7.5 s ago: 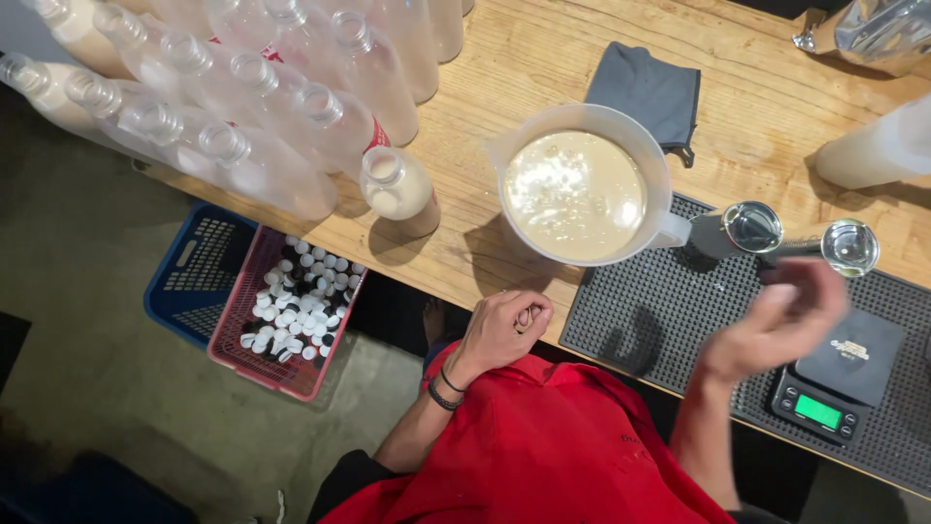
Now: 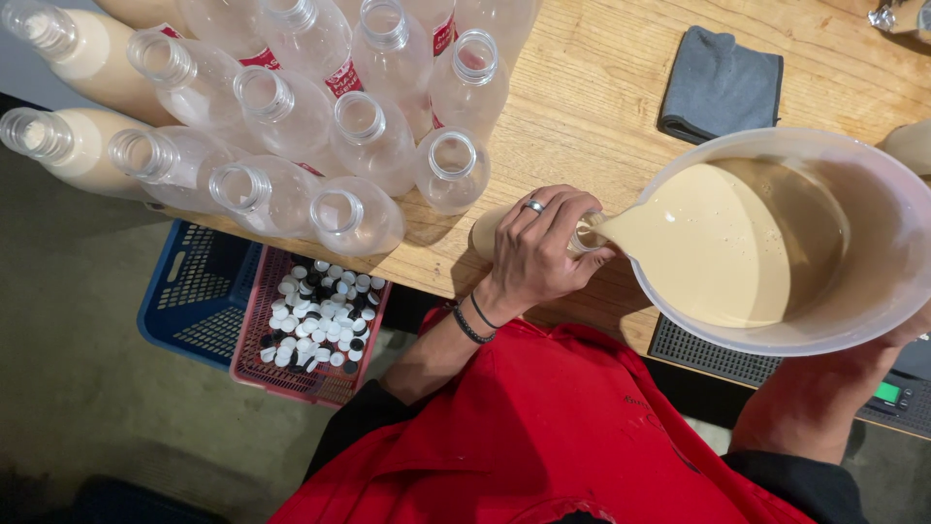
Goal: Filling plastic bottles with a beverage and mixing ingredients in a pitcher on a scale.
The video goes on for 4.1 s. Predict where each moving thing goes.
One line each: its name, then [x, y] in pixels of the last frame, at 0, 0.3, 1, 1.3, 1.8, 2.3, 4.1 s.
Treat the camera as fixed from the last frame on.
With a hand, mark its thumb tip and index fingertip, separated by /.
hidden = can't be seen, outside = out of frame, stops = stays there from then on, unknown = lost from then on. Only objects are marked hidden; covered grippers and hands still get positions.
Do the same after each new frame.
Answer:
clear plastic pitcher: hidden [764, 240] [675, 222] [684, 227] [686, 234] [673, 233] [673, 233]
clear plastic bottle with red label: [527, 234] [526, 239] [528, 255] [533, 259] [535, 259] [502, 315] outside
left hand: [617, 258]/[595, 208] [611, 260]/[591, 211] [579, 259]/[545, 222] [574, 259]/[541, 221] [570, 258]/[525, 239] [535, 326]/[494, 295] outside

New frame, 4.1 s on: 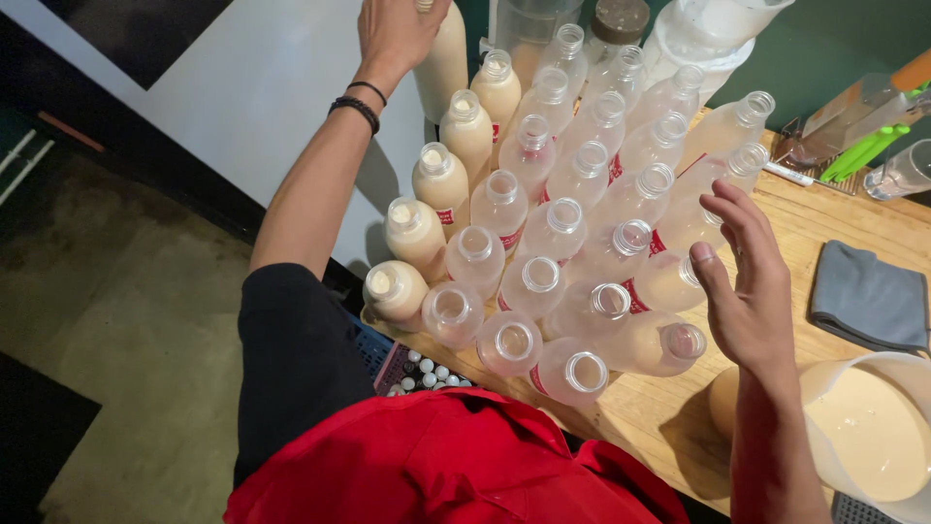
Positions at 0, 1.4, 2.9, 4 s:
clear plastic pitcher: [858, 429] [858, 429] [858, 429] [880, 422]
clear plastic bottle with red label: [441, 55] [518, 53] hidden hidden
clear plastic bottle with red label: [561, 64] [561, 64] [764, 201] [817, 487]
left hand: outside [531, 29]/[506, 19] [787, 205]/[754, 168] [887, 511]/[845, 466]
right hand: [699, 245]/[702, 202] [726, 248]/[734, 210] [893, 488]/[882, 432] outside

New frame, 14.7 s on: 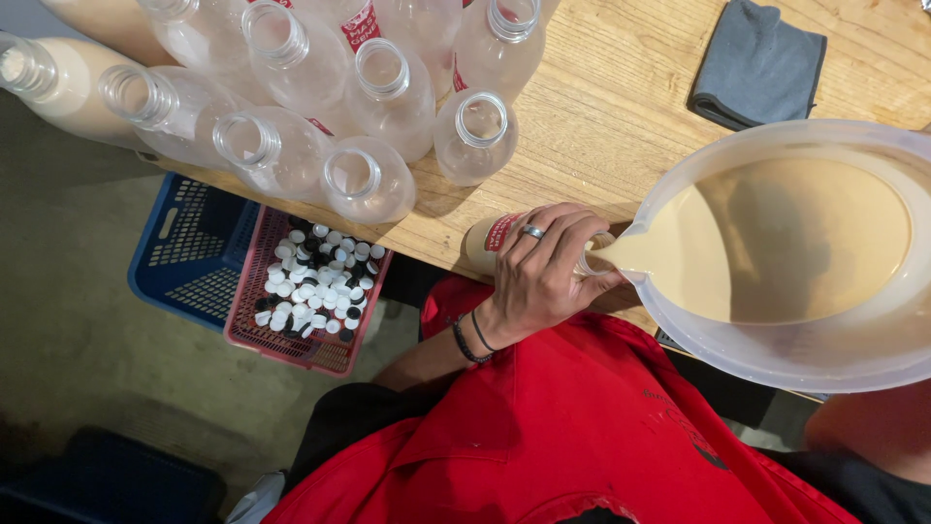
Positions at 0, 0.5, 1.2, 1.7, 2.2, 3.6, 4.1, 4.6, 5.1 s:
clear plastic pitcher: hidden hidden [731, 197] [756, 203] [742, 201] stops
clear plastic bottle with red label: [524, 247] [512, 247] [511, 274] [519, 272] [535, 288] hidden hidden outside outside
left hand: [627, 276]/[602, 225] [612, 277]/[589, 227] [557, 300]/[534, 246] [553, 278]/[515, 254] [570, 286]/[537, 268] unknown

